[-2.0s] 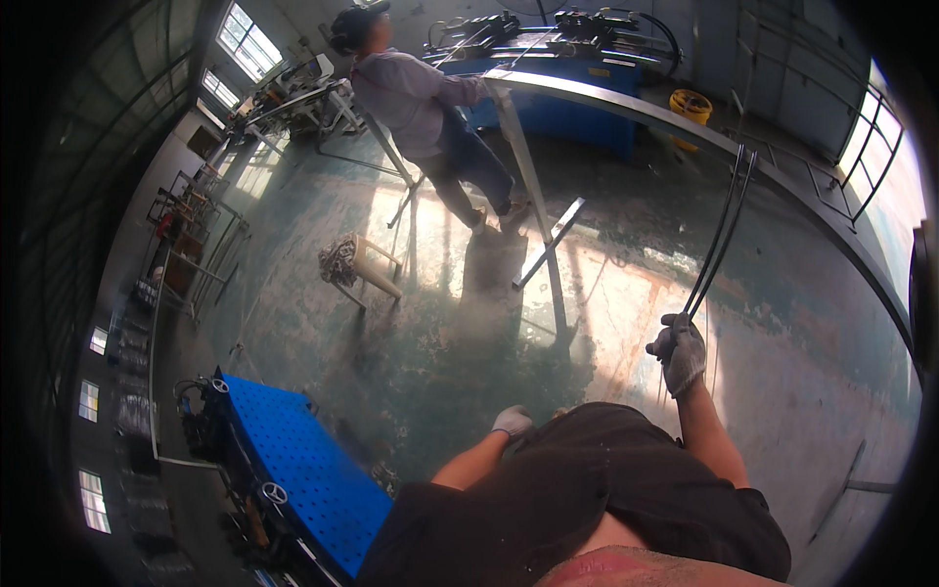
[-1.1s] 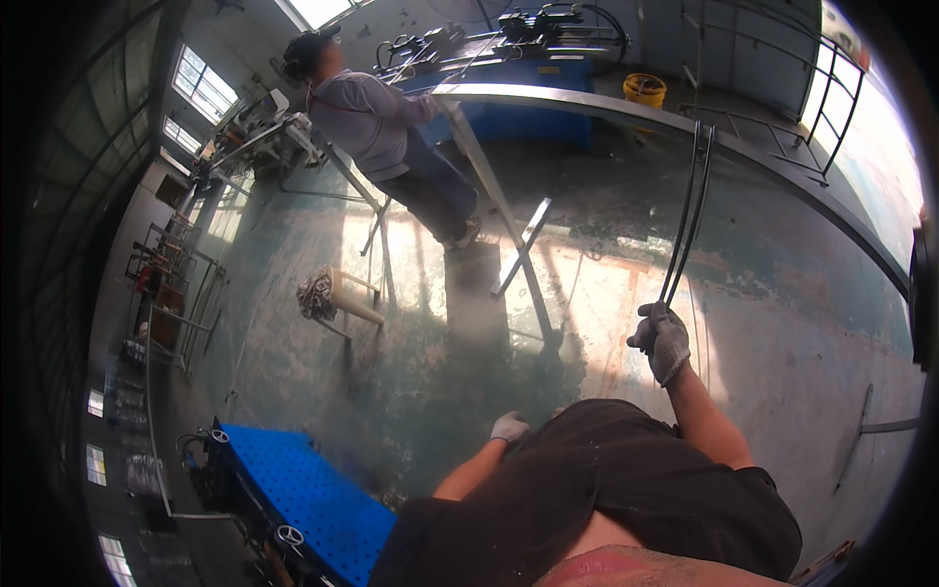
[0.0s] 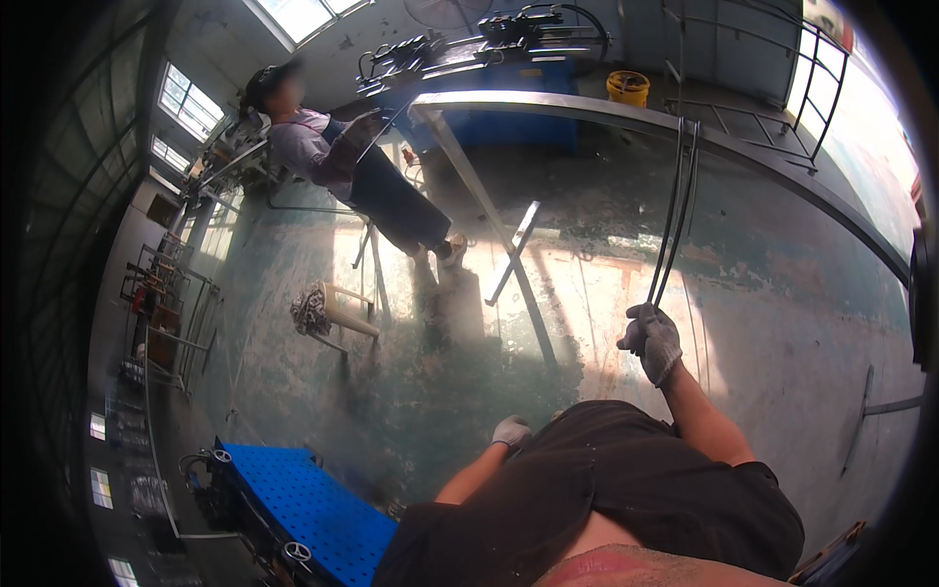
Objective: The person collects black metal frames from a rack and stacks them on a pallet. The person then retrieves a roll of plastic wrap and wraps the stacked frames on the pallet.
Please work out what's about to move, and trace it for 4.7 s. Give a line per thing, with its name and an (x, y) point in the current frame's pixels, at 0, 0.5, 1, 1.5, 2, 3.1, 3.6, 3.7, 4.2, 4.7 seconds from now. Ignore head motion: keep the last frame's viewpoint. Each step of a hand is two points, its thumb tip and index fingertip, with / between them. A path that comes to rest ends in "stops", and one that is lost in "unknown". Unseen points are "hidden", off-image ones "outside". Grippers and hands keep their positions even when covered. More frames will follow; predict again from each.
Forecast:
bundle of black metal frames: (672, 227) (668, 243) (651, 208) (654, 187) (611, 191) (616, 190) (608, 199) (623, 199) (651, 224) (654, 226)
left hand: (525, 432)/(527, 423) (529, 432)/(527, 425) (520, 436)/(517, 430) (513, 455)/(508, 451) (514, 447)/(507, 439) (513, 447)/(511, 438) (519, 420)/(518, 411) (523, 425)/(522, 419) (519, 448)/(514, 446) (528, 419)/(523, 412)
right hand: (650, 302)/(631, 316) (646, 292)/(634, 303) (619, 216)/(616, 230) (649, 149)/(652, 159) (632, 126)/(623, 127) (606, 220)/(580, 231) (593, 220)/(576, 217) (591, 226)/(576, 230) (633, 246)/(619, 252) (634, 250)/(624, 255)

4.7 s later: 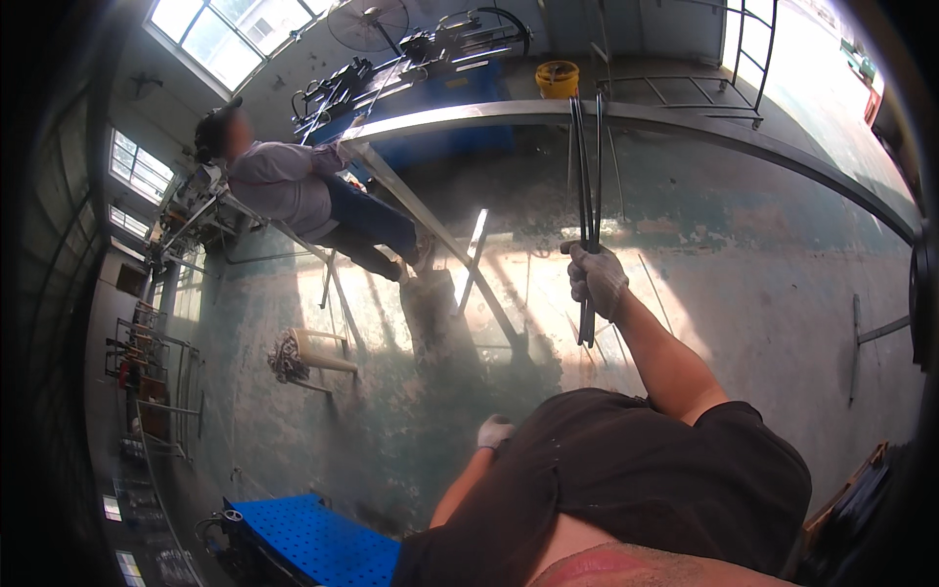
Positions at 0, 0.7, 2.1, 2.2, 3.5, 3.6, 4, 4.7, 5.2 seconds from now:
bundle of black metal frames: (590, 216) (590, 217) (575, 203) (568, 196) (538, 208) (536, 207) (562, 215) (600, 215) (596, 216)
black U-shaped metal frame: hidden hidden (444, 229) (444, 229) (444, 229) (444, 229) (444, 229) (392, 211) (415, 212)
left hand: (512, 425)/(507, 419) (515, 436)/(511, 430) (514, 439)/(510, 432) (511, 441)/(507, 435) (508, 454)/(502, 451) (507, 452)/(501, 447) (432, 361)/(425, 353) (427, 242)/(415, 233) (425, 247)/(424, 243)
right hand: (573, 244)/(566, 251) (577, 246)/(570, 249) (554, 223)/(557, 230) (546, 215)/(548, 221) (515, 202)/(515, 195) (513, 208)/(516, 198) (539, 218)/(536, 214) (591, 224)/(588, 225) (582, 226)/(582, 230)

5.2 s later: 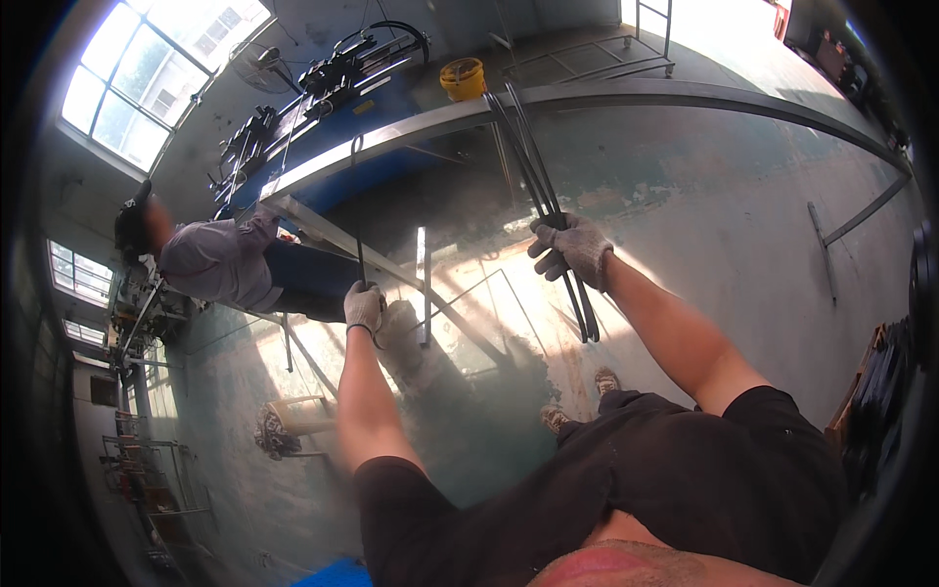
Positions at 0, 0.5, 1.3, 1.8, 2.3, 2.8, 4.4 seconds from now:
bundle of black metal frames: (550, 210) (537, 214) (547, 214) (545, 215) (542, 216) (546, 215) (574, 212)
black U-shaped metal frame: (361, 264) (531, 238) hidden hidden hidden hidden hidden
left hand: (379, 286)/(376, 281) (543, 259)/(548, 263) (559, 299)/(568, 303) (538, 311)/(544, 312) (540, 328)/(542, 329) (530, 328)/(530, 327) (557, 256)/(558, 251)
right hand: (539, 225)/(539, 228) (522, 224)/(518, 229) (534, 226)/(537, 238) (529, 228)/(531, 239) (528, 229)/(529, 239) (532, 227)/(532, 237) (563, 233)/(563, 238)

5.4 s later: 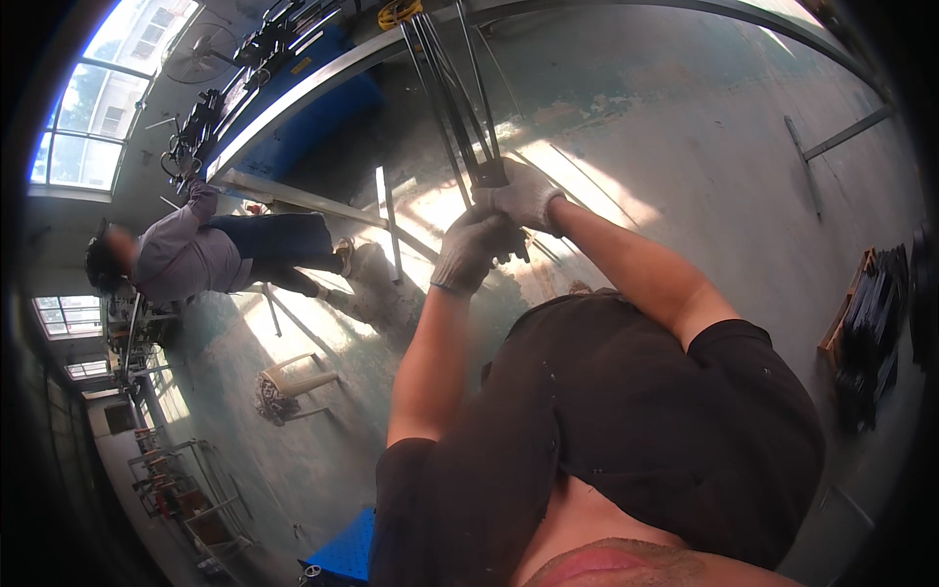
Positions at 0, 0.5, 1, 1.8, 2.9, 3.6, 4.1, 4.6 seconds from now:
bundle of black metal frames: (472, 139) (484, 140) (492, 147) (485, 141) (494, 127) stops
left hand: (503, 216)/(509, 219) (522, 217)/(529, 214) (537, 196)/(539, 197) (535, 183)/(534, 189) (547, 214)/(548, 220) (459, 235)/(456, 235) (363, 210)/(348, 205) (269, 203)/(241, 205)
right hand: (472, 193)/(475, 182) (489, 188)/(503, 173) (515, 183)/(524, 171) (570, 183)/(568, 177) (486, 142)/(481, 155) (486, 138)/(486, 151) (490, 141)/(489, 153) (491, 143)/(493, 155)

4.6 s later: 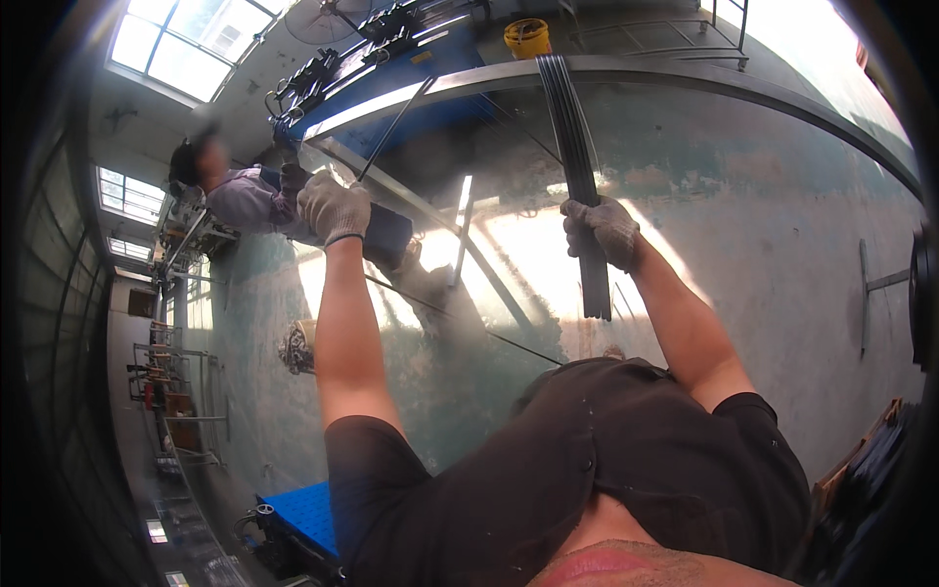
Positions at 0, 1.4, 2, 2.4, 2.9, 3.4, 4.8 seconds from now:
bundle of black metal frames: (582, 188) (613, 180) (774, 209) (846, 252) (877, 363) (870, 459) hidden
left hand: (357, 184)/(331, 177) (613, 150)/(619, 158) (785, 193)/(783, 191) (856, 281)/(855, 274) (851, 403)/(855, 400) (861, 479)/(861, 479) unknown
right hand: (569, 199)/(568, 211) (581, 273)/(590, 266) (720, 306)/(726, 297) (763, 316)/(769, 319) (795, 373)/(797, 353) (809, 432)/(811, 419) unknown

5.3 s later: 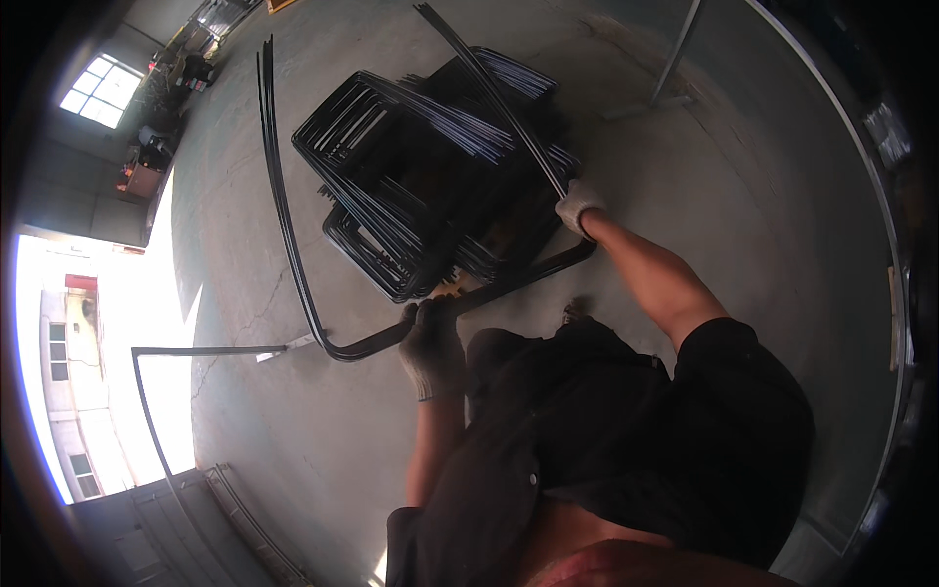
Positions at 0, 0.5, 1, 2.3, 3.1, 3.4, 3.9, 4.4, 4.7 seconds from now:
bundle of black metal frames: (462, 304) (521, 254) (531, 232) (392, 298) stops
left hand: (441, 309)/(450, 307) (499, 277)/(498, 268) (511, 265)/(511, 259) (533, 273)/(522, 274) (602, 154)/(595, 157) (587, 128)/(582, 128) (545, 50)/(543, 54) (461, 23)/(460, 26) (443, 33)/(441, 39)
right hand: (564, 206)/(567, 202) (579, 153)/(580, 150) (562, 148)/(563, 146) (708, 225)/(712, 228) (691, 27)/(689, 18) outside outside outside outside

